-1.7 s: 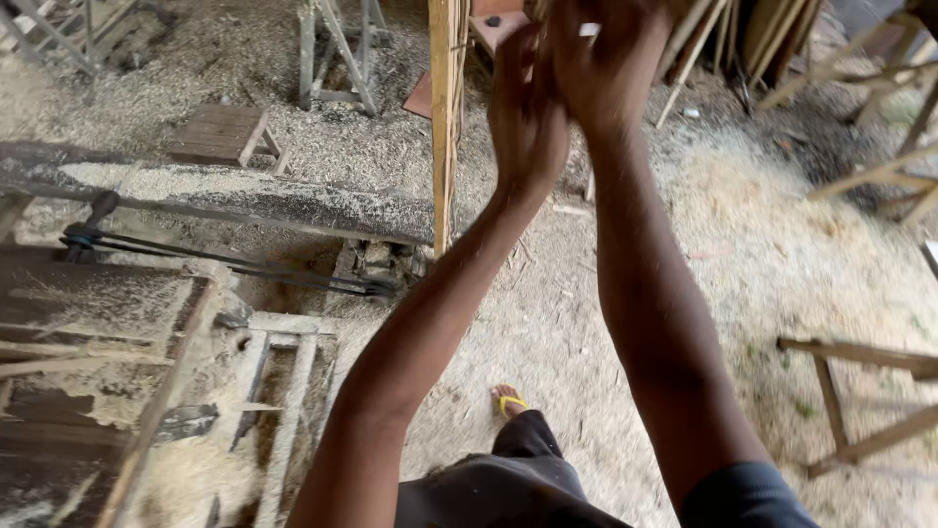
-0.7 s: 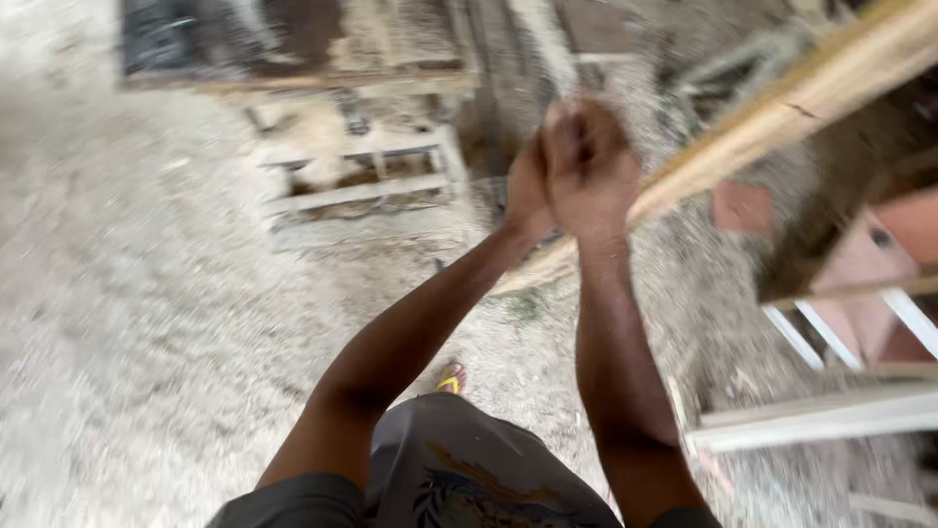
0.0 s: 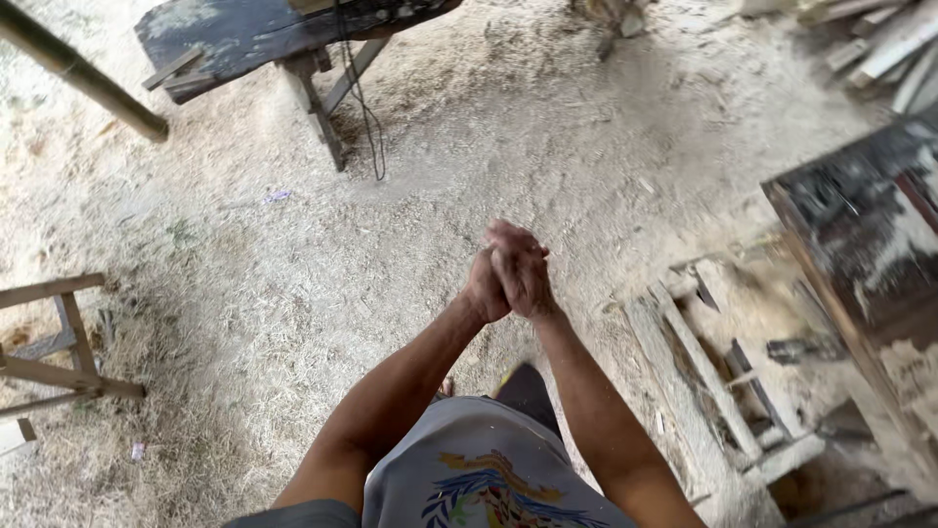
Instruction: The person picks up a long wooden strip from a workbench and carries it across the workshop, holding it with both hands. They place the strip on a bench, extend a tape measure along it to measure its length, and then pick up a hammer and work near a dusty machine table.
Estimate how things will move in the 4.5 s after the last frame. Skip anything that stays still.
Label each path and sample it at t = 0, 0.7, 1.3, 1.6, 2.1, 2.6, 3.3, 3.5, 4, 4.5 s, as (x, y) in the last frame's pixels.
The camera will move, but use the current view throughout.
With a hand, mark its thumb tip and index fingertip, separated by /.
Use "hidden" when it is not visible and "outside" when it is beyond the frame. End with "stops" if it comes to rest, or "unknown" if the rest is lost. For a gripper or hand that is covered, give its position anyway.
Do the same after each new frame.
left hand: (503, 237)/(538, 241) (528, 65)/(529, 75) outside outside outside outside outside outside outside/(501, 7) outside/(500, 16)
right hand: (500, 252)/(492, 230) (530, 62)/(529, 62) outside outside outside outside outside outside outside outside

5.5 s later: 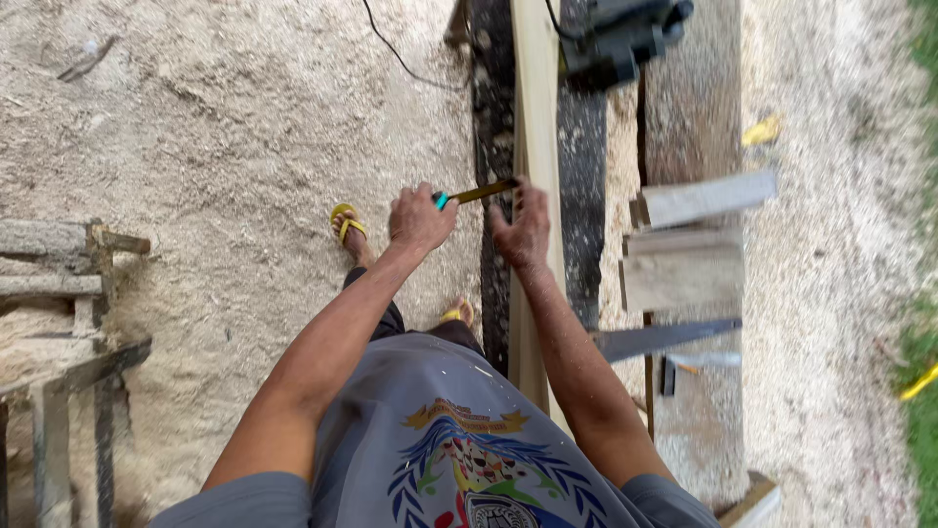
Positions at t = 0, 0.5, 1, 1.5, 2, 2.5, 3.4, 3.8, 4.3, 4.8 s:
teal and black tape measure: (441, 199) (196, 25) outside outside outside outside outside outside outside outside
left hand: (456, 204)/(429, 191) (263, 54)/(235, 48) outside outside outside outside outside outside outside outside
right hand: (492, 202)/(519, 168) (246, 46)/(259, 12) outside outside outside outside outside outside outside outside

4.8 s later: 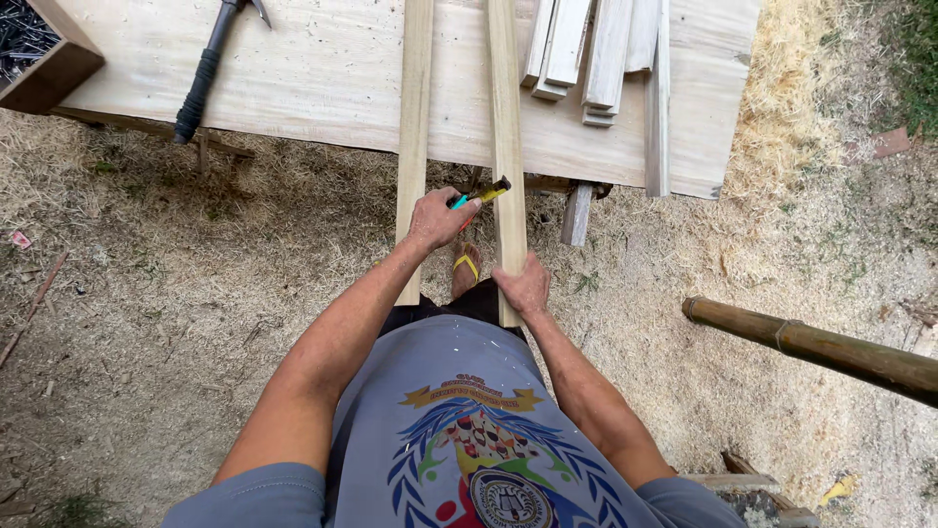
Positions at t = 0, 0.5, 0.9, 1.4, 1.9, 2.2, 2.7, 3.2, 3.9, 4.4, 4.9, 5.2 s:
teal and black tape measure: (456, 201) (466, 188) (403, 203) (293, 216) (266, 183) (206, 90) (230, 26) outside outside outside stops
long pale wooden strip: (507, 147) (491, 153) (414, 145) (395, 138) (327, 117) (327, 117) outside outside outside outside outside outside
left hand: (487, 198)/(464, 203) (496, 180)/(471, 193) (425, 192)/(411, 204) (307, 207)/(294, 216) (273, 178)/(260, 170) (214, 72)/(204, 95) outside/(222, 17) outside outside outside outside outside
right hand: (487, 263)/(515, 252) (493, 288)/(519, 261) (459, 286)/(483, 258) (425, 287)/(458, 260) (270, 158)/(306, 134) (265, 11)/outside (338, 116)/(360, 70) outside outside outside outside outside

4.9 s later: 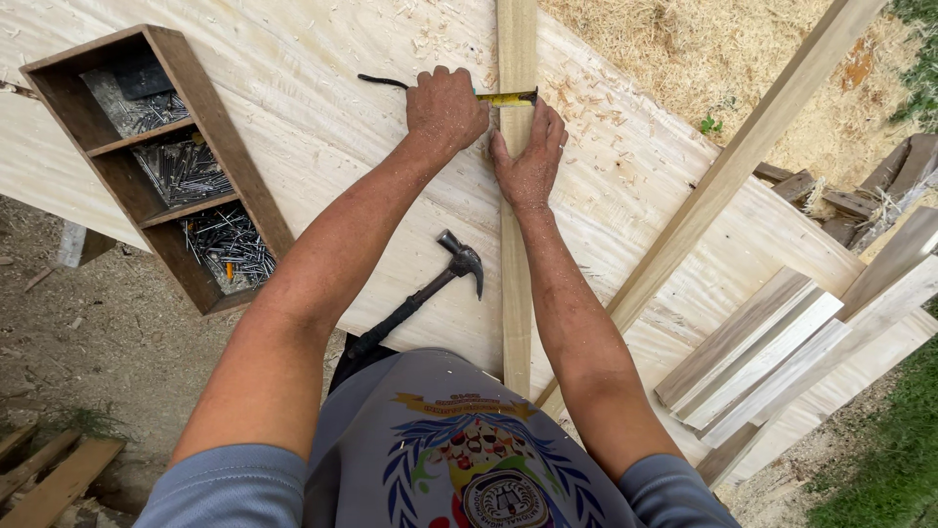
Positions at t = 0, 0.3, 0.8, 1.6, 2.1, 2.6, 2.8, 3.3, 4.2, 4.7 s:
teal and black tape measure: (472, 97) (476, 97) (449, 163) (411, 239) (411, 239) hidden hidden hidden hidden hidden
long pale wooden strip: (516, 125) (519, 123) (526, 326) (526, 326) (526, 326) (526, 326) hidden hidden hidden hidden
black-handled claw hammer: (416, 299) (416, 299) (416, 299) (420, 367) outside outside outside outside outside outside
left hand: (492, 104)/(465, 91) (488, 101)/(467, 89) (479, 169)/(444, 153) (464, 293)/(447, 265) (497, 459)/(490, 453) outside outside outside outside outside
right hand: (485, 115)/(544, 57) (485, 110)/(546, 52) (478, 191)/(538, 137) (429, 301)/(436, 308) (453, 473)/(463, 460) outside outside outside outside outside

